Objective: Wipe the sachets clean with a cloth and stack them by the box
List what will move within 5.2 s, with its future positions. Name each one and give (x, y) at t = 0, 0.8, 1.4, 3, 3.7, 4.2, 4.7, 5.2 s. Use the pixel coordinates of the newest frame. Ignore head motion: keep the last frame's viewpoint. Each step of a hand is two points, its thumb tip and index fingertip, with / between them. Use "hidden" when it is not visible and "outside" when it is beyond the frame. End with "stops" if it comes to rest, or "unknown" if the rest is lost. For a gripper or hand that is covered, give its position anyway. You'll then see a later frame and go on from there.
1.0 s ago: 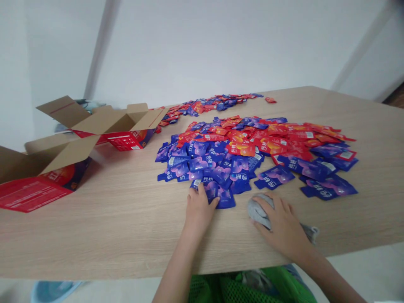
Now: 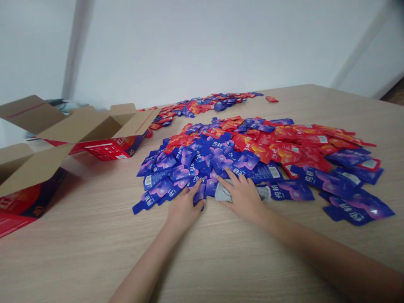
gray cloth: (227, 192) (354, 203) hidden (218, 162) (361, 158) (286, 138) (274, 181) (244, 155)
purple sachet: (157, 194) (155, 203) (162, 177) (156, 178) (156, 178) (156, 178) (161, 181) (163, 166)
pile of purple and red sachets: (246, 156) (246, 153) (234, 149) (225, 143) (229, 143) (228, 139) (224, 138) (225, 136)
left hand: (202, 199)/(200, 179) (155, 210)/(145, 196) (171, 180)/(166, 175) (190, 170)/(189, 171) (196, 175)/(195, 177) (202, 158)/(201, 157) (160, 181)/(159, 179) (161, 166)/(161, 169)
right hand: (221, 198)/(217, 177) (344, 208)/(333, 183) unknown

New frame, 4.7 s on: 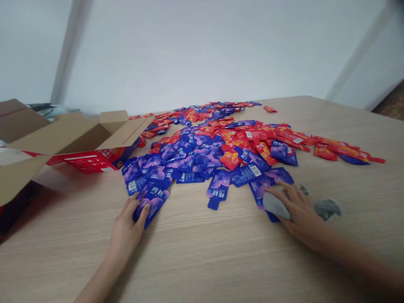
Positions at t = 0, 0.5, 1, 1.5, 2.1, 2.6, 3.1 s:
gray cloth: (281, 205) (246, 170) (230, 187) (231, 273) (228, 263) (221, 269) (217, 267)
purple sachet: (218, 187) (218, 187) (182, 232) (216, 265) (221, 272) stops
purple sachet: (151, 200) (155, 181) (146, 193) stops
left hand: (150, 203)/(149, 199) (153, 183)/(153, 185) (159, 244)/(158, 241) outside/(216, 299) outside/(216, 301) outside/(216, 302) outside/(217, 301)
right hand: (281, 206)/(269, 187) (244, 175)/(240, 162) (234, 192)/(221, 178) (231, 295)/(219, 268) (222, 272)/(205, 258) (214, 277)/(199, 266) (213, 277)/(197, 269)

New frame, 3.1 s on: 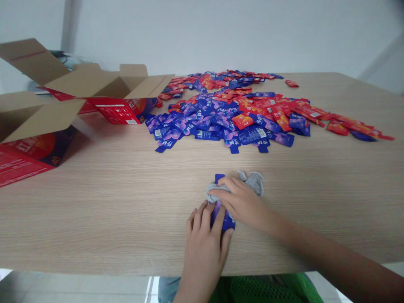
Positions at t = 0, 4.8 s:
gray cloth: (227, 189) (386, 113)
left hand: (228, 228)/(226, 207) (214, 217)/(224, 198)
right hand: (224, 195)/(212, 190) (261, 193)/(255, 165)

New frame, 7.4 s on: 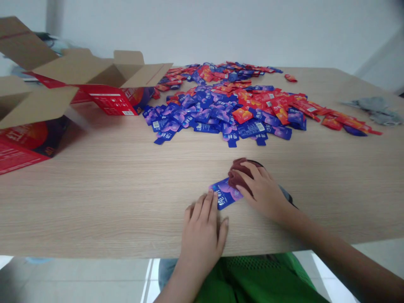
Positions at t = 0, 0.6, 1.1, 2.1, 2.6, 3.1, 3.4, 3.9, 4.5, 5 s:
maroon cloth with gray backing: (245, 175) (250, 174) (247, 180) (221, 177) (239, 172) (218, 179) (241, 172) (214, 181) (243, 170) (212, 181)
purple sachet: (227, 192) (230, 191) (228, 191) (221, 198) (227, 192) (220, 201) (227, 192) (226, 187) (230, 190) (228, 187)
left hand: (224, 218)/(219, 194) (224, 218)/(219, 195) (224, 220)/(222, 201) (223, 220)/(221, 202) (223, 222)/(221, 201) (221, 223)/(217, 202) stops
right hand: (240, 183)/(235, 171) (246, 178)/(240, 172) (245, 187)/(239, 180) (218, 188)/(213, 177) (237, 178)/(234, 166) (211, 190)/(210, 176) (236, 180)/(235, 167) (207, 190)/(207, 176) (242, 174)/(240, 164) (207, 194)/(206, 176)

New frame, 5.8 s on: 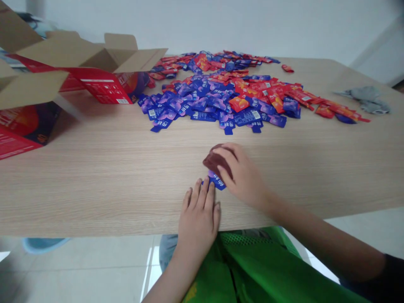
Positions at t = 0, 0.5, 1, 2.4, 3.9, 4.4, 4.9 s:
maroon cloth with gray backing: (220, 160) (228, 159) (226, 153) (225, 163) (213, 168) (233, 161) (218, 164)
right hand: (222, 166)/(213, 154) (229, 167)/(221, 160) (227, 161)/(218, 151) (221, 177)/(214, 164) (213, 179)/(204, 168) (231, 174)/(224, 162) (218, 175)/(210, 163)

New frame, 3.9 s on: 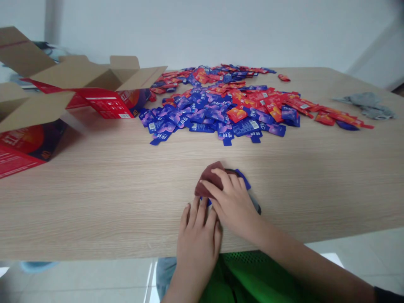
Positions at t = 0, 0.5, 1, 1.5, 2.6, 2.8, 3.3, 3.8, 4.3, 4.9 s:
maroon cloth with gray backing: (213, 182) (234, 173) (217, 177) (231, 173) (233, 173) (238, 170) (212, 179) (238, 168) (218, 179) (239, 172)
purple sachet: (221, 190) (222, 192) (215, 197) (221, 192) (222, 192) (225, 189) (225, 186) (225, 189) stops
right hand: (213, 194)/(204, 182) (233, 187)/(224, 174) (219, 189)/(210, 176) (230, 187)/(222, 174) (231, 185)/(224, 173) (239, 181)/(233, 170) (212, 191)/(204, 179) (236, 181)/(231, 170) (218, 191)/(206, 181) (239, 184)/(225, 174)

